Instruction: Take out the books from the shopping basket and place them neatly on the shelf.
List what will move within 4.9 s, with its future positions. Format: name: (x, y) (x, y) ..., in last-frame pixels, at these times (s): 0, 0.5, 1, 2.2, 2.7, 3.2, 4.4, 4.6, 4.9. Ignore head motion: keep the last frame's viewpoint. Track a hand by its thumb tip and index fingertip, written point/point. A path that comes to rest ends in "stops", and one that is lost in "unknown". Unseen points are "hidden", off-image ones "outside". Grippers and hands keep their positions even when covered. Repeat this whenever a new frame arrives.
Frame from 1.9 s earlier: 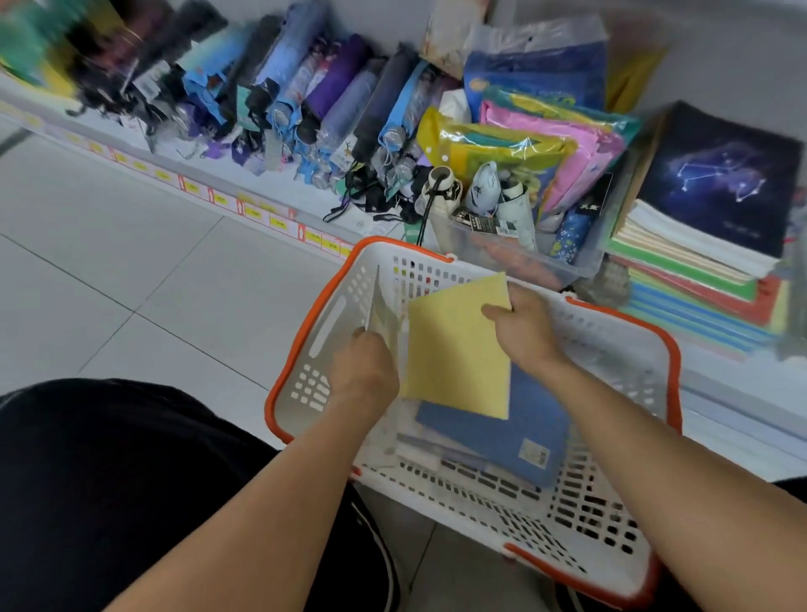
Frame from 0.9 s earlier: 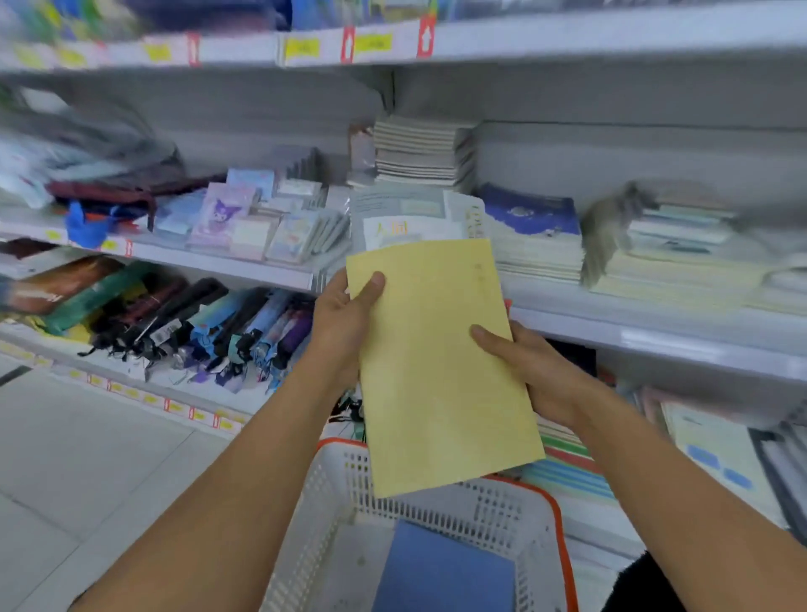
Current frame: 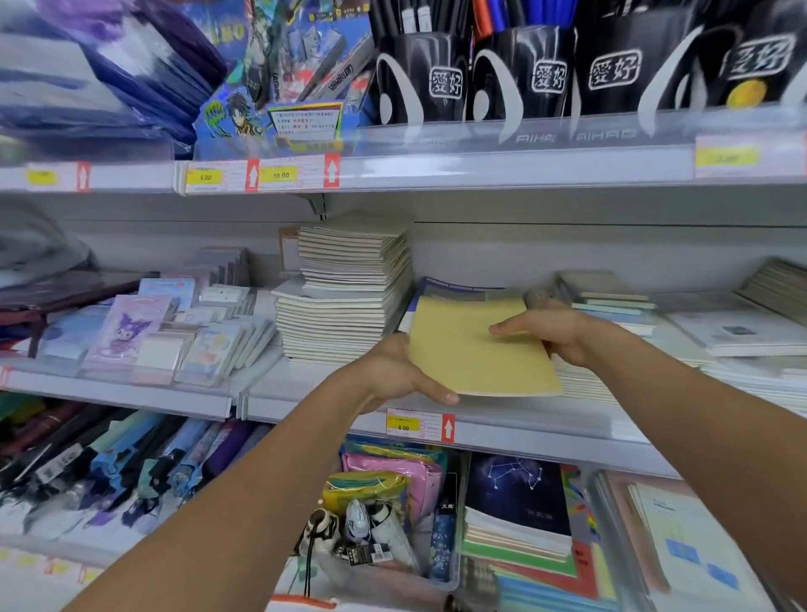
yellow notebook: (479, 346) (460, 313) (454, 313) hidden hidden hidden hidden hidden hidden
blue notebook: hidden hidden hidden outside outside outside (457, 312) hidden hidden
white notebook with small fish drawing: outside outside outside outside outside outside (440, 429) (459, 340) (458, 321)
left hand: (456, 402)/(442, 360) (423, 337)/(403, 336) (405, 336)/(391, 329) outside outside outside (383, 414)/(382, 400) (404, 336)/(403, 339) (441, 356)/(430, 340)
right hand: (486, 334)/(496, 330) (476, 369)/(485, 333) (466, 347)/(494, 327) outside outside (390, 593)/(390, 593) (484, 395)/(477, 380) (501, 323)/(492, 322) (485, 379)/(502, 331)

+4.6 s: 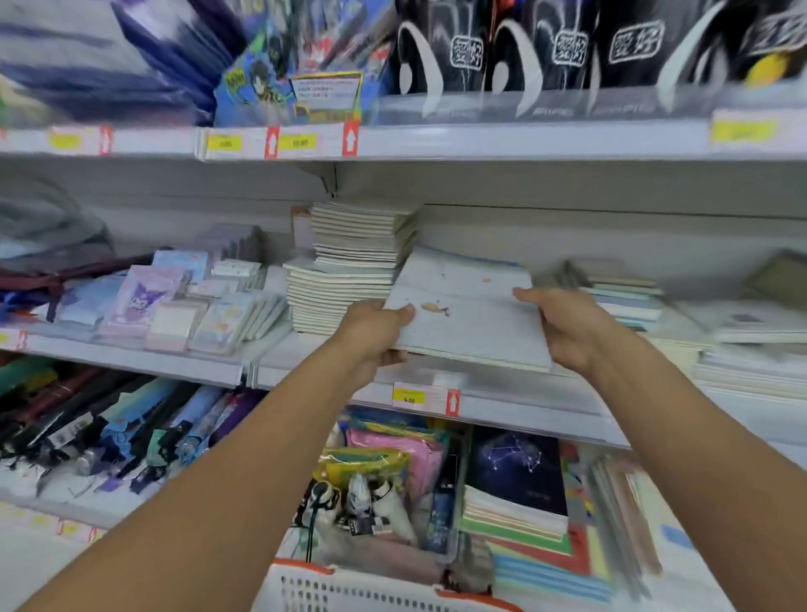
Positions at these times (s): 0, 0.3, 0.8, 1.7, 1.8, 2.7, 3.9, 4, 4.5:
white notebook with small fish drawing: (469, 309) (469, 296) (458, 280) hidden hidden hidden hidden hidden (451, 320)
grey-brown notebook: hidden hidden hidden outside outside outside outside outside (206, 556)
left hand: (414, 308)/(412, 312) (449, 331)/(438, 316) (424, 293)/(410, 299) outside outside outside outside outside (243, 586)/(265, 570)
right hand: (509, 299)/(500, 299) (491, 353)/(510, 310) (475, 321)/(494, 302) outside outside outside (400, 540)/(402, 541) (405, 527)/(402, 529) outside/(395, 610)

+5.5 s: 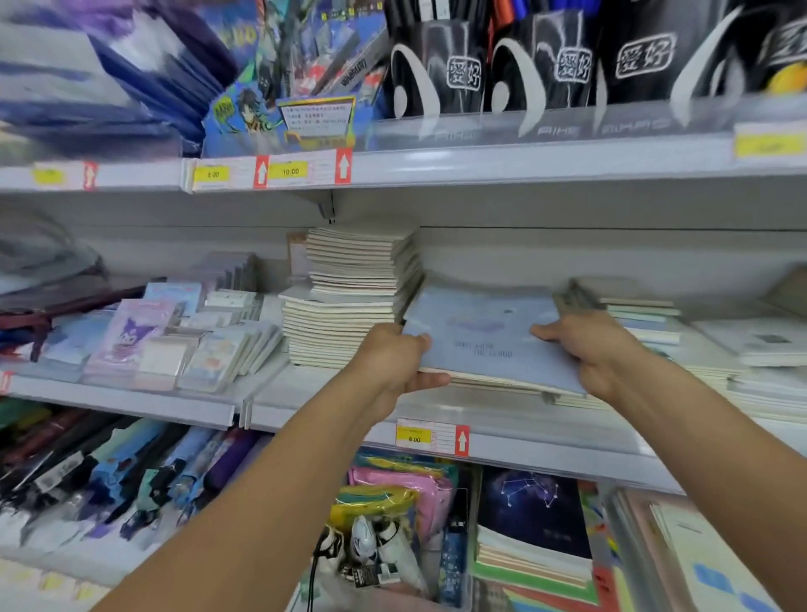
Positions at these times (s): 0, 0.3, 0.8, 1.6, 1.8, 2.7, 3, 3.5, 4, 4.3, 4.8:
grey-brown notebook: (485, 381) (500, 346) hidden hidden hidden hidden hidden hidden hidden hidden hidden
light blue cloud notebook: (489, 336) (482, 313) (460, 297) hidden hidden hidden hidden hidden hidden hidden hidden
left hand: (429, 338)/(432, 335) (460, 353)/(447, 329) (415, 316)/(400, 317) outside outside outside outside outside outside outside outside
right hand: (527, 335)/(524, 328) (497, 333)/(519, 306) (476, 340)/(490, 316) outside outside outside outside outside outside outside outside

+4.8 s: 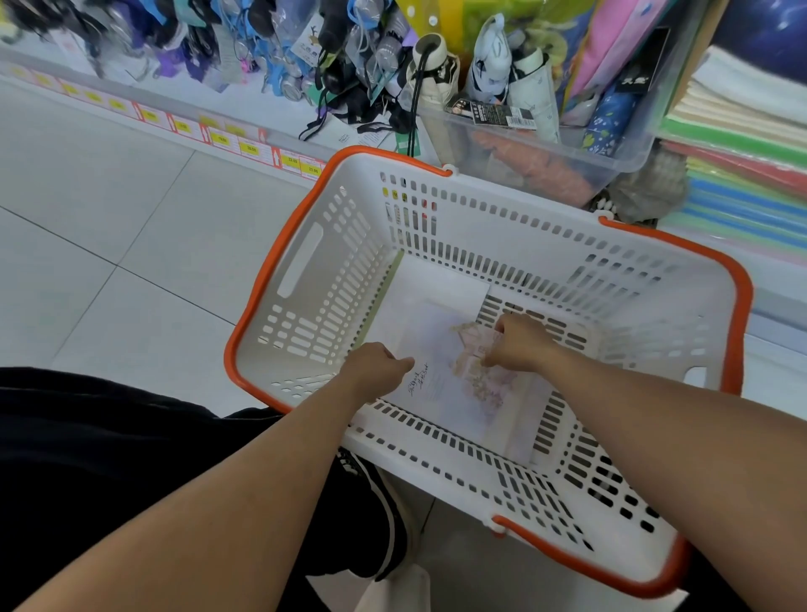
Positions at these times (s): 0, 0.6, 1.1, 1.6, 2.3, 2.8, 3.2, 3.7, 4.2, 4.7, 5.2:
lavender notebook with house illustration: (464, 376) (449, 285) (350, 287) (318, 260) hidden hidden hidden hidden hidden hidden hidden
white notebook with green spine: (426, 288) (426, 288) (426, 288) (417, 322) hidden hidden hidden hidden hidden hidden hidden
left hand: (411, 356)/(393, 369) (429, 323)/(403, 311) (336, 301)/(342, 298) (305, 281)/(315, 270) unknown
right hand: (481, 364)/(497, 337) (494, 303)/(478, 303) (452, 343)/(461, 347) (438, 304)/(426, 293) unknown

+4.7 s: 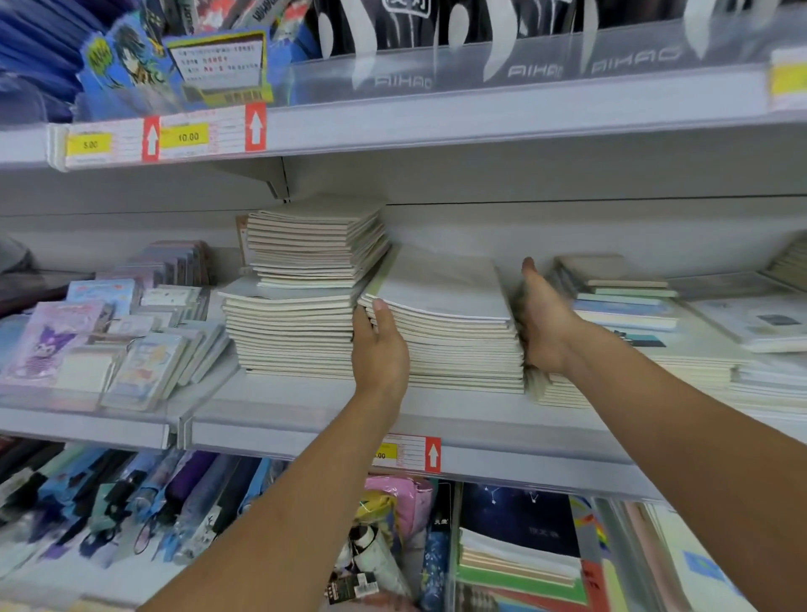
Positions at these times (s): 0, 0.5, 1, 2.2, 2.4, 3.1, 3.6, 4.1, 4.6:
left hand: (377, 298)/(359, 298) (381, 287)/(395, 285) (366, 285)/(387, 284) (444, 349)/(384, 297) (436, 347)/(394, 301) (440, 330)/(386, 292) (436, 339)/(382, 297) (431, 353)/(402, 317) (431, 351)/(404, 319)
right hand: (518, 250)/(497, 304) (529, 247)/(504, 293) (553, 244)/(500, 274) (479, 351)/(493, 338) (488, 351)/(520, 337) (479, 334)/(484, 317) (486, 352)/(505, 335) (490, 359)/(516, 329) (494, 375)/(515, 340)

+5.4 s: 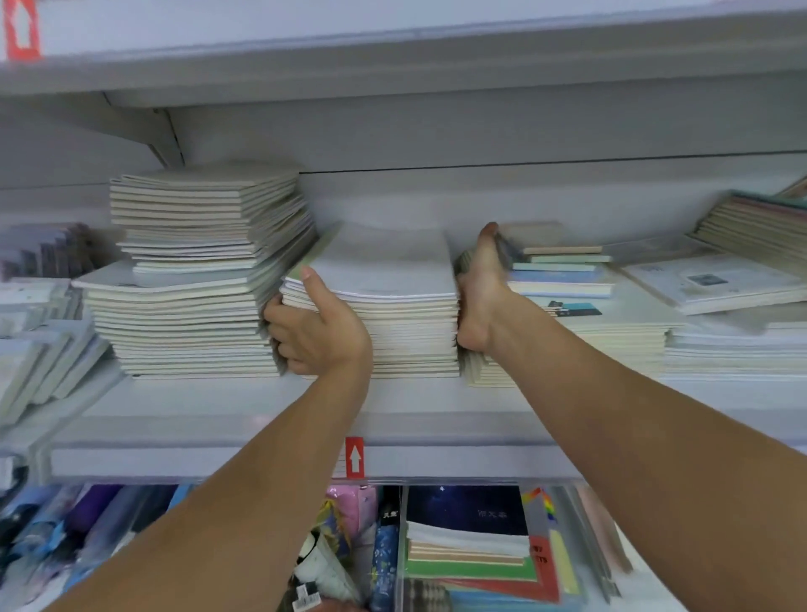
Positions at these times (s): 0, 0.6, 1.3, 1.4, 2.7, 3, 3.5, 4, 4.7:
left hand: (295, 272)/(274, 295) (363, 374)/(295, 315) (333, 364)/(308, 351) (337, 382)/(317, 348) (387, 345)/(298, 318) (410, 305)/(286, 296) (419, 317)/(274, 286) (413, 298)/(257, 278) (398, 291)/(372, 240)
right hand: (486, 214)/(428, 268) (430, 313)/(429, 340) (445, 354)/(459, 358) (439, 362)/(455, 361) (448, 339)/(447, 341) (460, 339)/(440, 335) (434, 329)/(457, 310) (420, 302)/(443, 294) (482, 189)/(425, 233)

